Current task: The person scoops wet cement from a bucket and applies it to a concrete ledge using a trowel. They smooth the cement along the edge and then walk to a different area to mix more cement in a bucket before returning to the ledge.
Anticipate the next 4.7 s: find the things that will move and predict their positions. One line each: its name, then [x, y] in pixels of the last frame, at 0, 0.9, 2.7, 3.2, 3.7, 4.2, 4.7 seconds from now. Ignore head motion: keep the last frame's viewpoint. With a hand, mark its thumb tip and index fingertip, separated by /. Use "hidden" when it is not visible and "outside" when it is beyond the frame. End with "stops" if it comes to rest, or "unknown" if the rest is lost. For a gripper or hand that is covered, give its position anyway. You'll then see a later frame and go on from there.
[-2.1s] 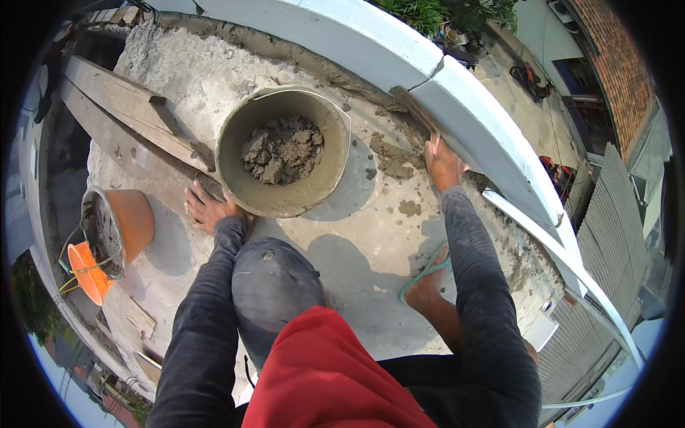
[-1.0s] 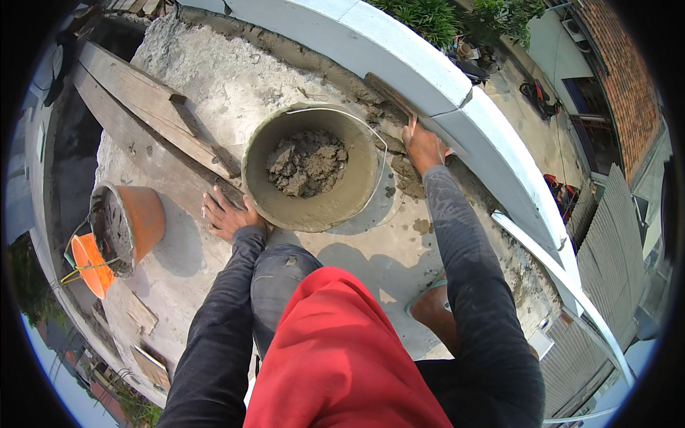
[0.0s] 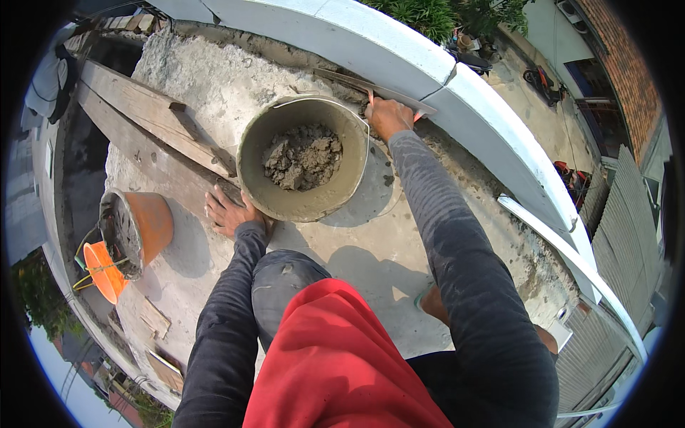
metal trowel with orange handle: [371, 90] [384, 112] [457, 167] [422, 150] [434, 184] [428, 224] [434, 203]
olive green cement bucket: [303, 159] [300, 221] [309, 226] stops
left hand: [242, 193]/[216, 187] [255, 227]/[248, 210] [358, 263]/[355, 236] [392, 202]/[369, 177] [371, 177]/[352, 160] [427, 191]/[426, 179] [437, 195]/[434, 174]
right hand: [373, 109]/[380, 113] [387, 130]/[390, 131] [442, 188]/[451, 183] [418, 166]/[424, 156] [434, 199]/[438, 193] [424, 234]/[422, 238] [417, 242]/[416, 242]

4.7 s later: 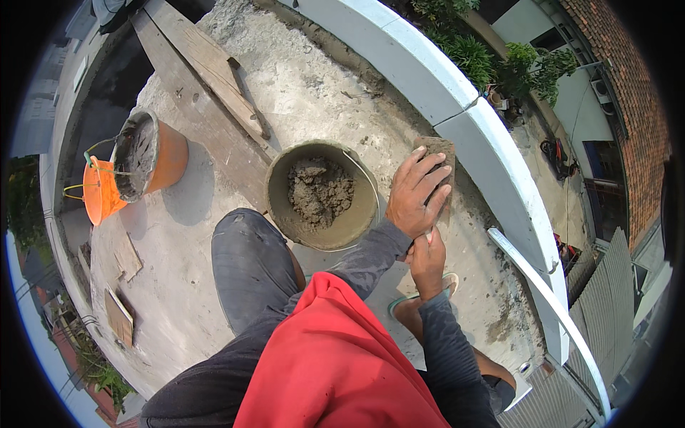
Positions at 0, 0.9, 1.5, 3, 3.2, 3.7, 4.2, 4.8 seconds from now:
metal trowel with orange handle: [437, 203] [422, 133] [422, 132] [409, 114] [405, 115] [394, 89] [397, 105] [393, 83]
olive green cement bucket: [322, 196] [328, 164] [317, 141] stops
small bent piece of wire: hidden hidden hidden [315, 53] [317, 52] [281, 73] [207, 190] [212, 185]
left hand: [444, 189]/[445, 169] [314, 119]/[317, 109] [345, 102]/[347, 95] [317, 57]/[310, 50] [319, 54]/[312, 52] [281, 69]/[280, 71] [210, 171]/[210, 169] [209, 170]/[212, 164]
right hand: [415, 232]/[413, 234] [424, 170]/[434, 163] [410, 148]/[421, 151] [403, 129]/[413, 129] [401, 130]/[409, 128] [386, 103]/[395, 107] [388, 119]/[399, 118] [385, 100]/[395, 103]

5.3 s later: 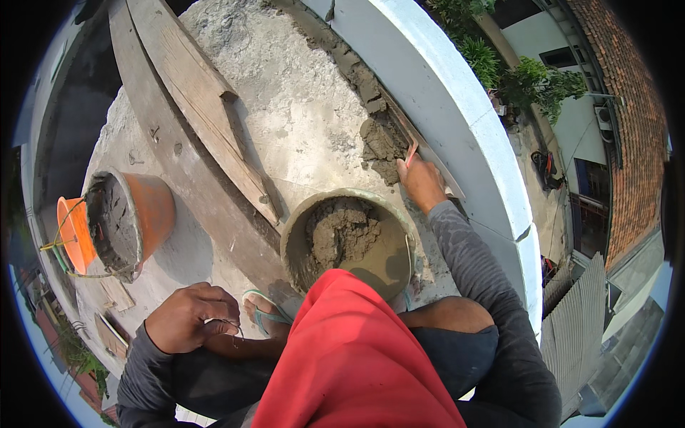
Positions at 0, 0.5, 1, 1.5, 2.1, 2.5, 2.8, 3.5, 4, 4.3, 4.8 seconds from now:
metal trowel with orange handle: [417, 142] [424, 147] [413, 119] [407, 124] [384, 81] [394, 127] [431, 211] [384, 164] [422, 207] [432, 210] [420, 196]
small bent piece of wire: [238, 334] [239, 335] [241, 332] [239, 327] [213, 298] [217, 304] stops
left hand: [234, 332]/[236, 326] [235, 334]/[239, 328] [235, 330]/[238, 322] [234, 328]/[236, 320] [211, 301]/[210, 294] [207, 291]/[214, 270] [300, 90]/[293, 75] [364, 117]/[354, 97] [345, 207]/[335, 149] [322, 257]/[313, 223] [335, 111]/[330, 85]
right hand: [402, 165]/[414, 165] [411, 168]/[420, 166] [397, 140]/[409, 144] [391, 145]/[403, 146] [369, 106]/[382, 116] [380, 159]/[394, 154] [430, 237]/[431, 232] [387, 166]/[390, 177] [425, 253]/[433, 237] [435, 261]/[453, 256] [428, 206]/[431, 210]

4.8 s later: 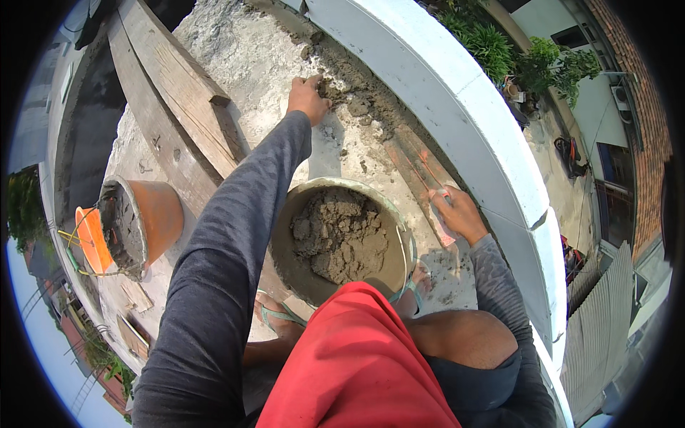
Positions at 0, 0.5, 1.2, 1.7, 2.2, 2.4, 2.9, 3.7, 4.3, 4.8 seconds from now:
metal trowel with orange handle: [424, 184] [376, 127] [423, 125] [391, 99] [395, 139] [421, 184] [377, 139] [411, 236] [353, 37] [357, 53]
left hand: [328, 103]/[321, 77] [348, 92]/[340, 64] [281, 200]/[275, 175] [298, 86]/[291, 72] [311, 65]/[311, 48] [314, 71]/[322, 56] [335, 111]/[344, 84] [239, 178]/[233, 157] [217, 135]/[194, 133] [216, 140]/[193, 139]
right hand: [432, 195]/[438, 199] [372, 130]/[384, 136] [405, 155]/[423, 153] [373, 131]/[387, 127] [391, 165]/[401, 157] [423, 213]/[429, 211] [378, 156]/[388, 160] [430, 275]/[437, 268] [342, 66]/[356, 61] [342, 77]/[359, 76]

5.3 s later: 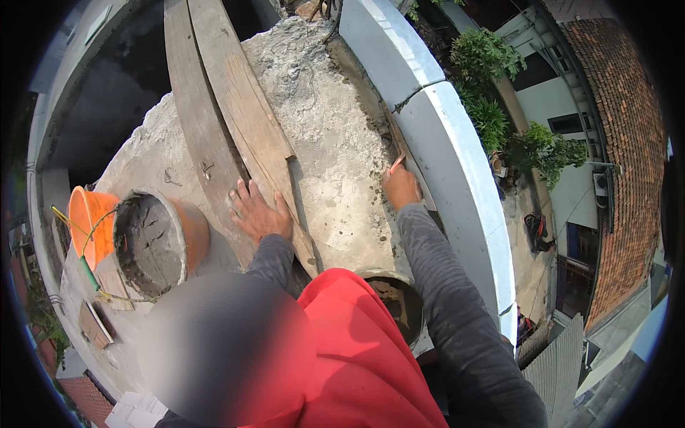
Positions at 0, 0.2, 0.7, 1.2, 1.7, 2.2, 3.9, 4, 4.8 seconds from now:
metal trowel with orange handle: [407, 155] [405, 169] [405, 146] [400, 130] [390, 136] [387, 99] [370, 75] [369, 72] [374, 92]
right hand: [388, 172]/[396, 175] [390, 184]/[400, 185] [385, 167]/[395, 168] [384, 148]/[392, 151] [377, 156]/[388, 158] [370, 116]/[379, 119] [356, 95]/[370, 94] [356, 89]/[369, 89] [371, 113]/[380, 108]

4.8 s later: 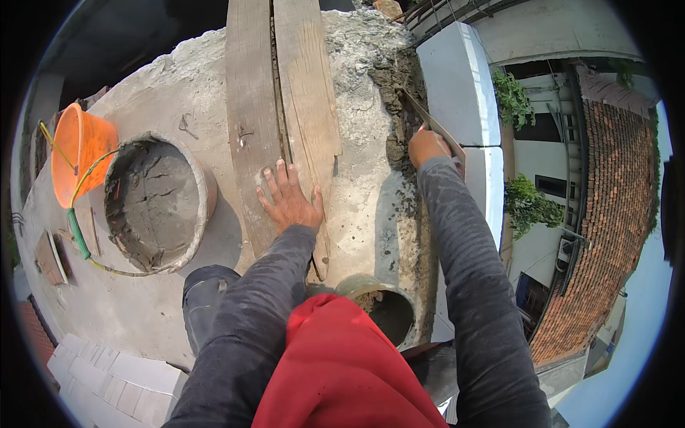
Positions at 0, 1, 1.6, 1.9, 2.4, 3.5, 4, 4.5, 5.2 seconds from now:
metal trowel with orange handle: [430, 122] [441, 119] [439, 93] [440, 84] [463, 129] [464, 153] [450, 217] [438, 287] [433, 266]
left hand: [315, 190]/[289, 166] [319, 190]/[292, 165] [317, 189]/[292, 166] [317, 190]/[294, 166] [322, 187]/[299, 163] [323, 181]/[300, 159] [320, 177]/[304, 154] [403, 205]/[400, 198] [408, 112]/[390, 100]
right hand: [421, 140]/[427, 137] [434, 141]/[438, 134] [430, 100]/[439, 99] [434, 108]/[436, 105] [455, 152]/[457, 146] [456, 179]/[458, 175] [443, 232]/[449, 226] [425, 323]/[429, 318] [416, 282]/[421, 283]

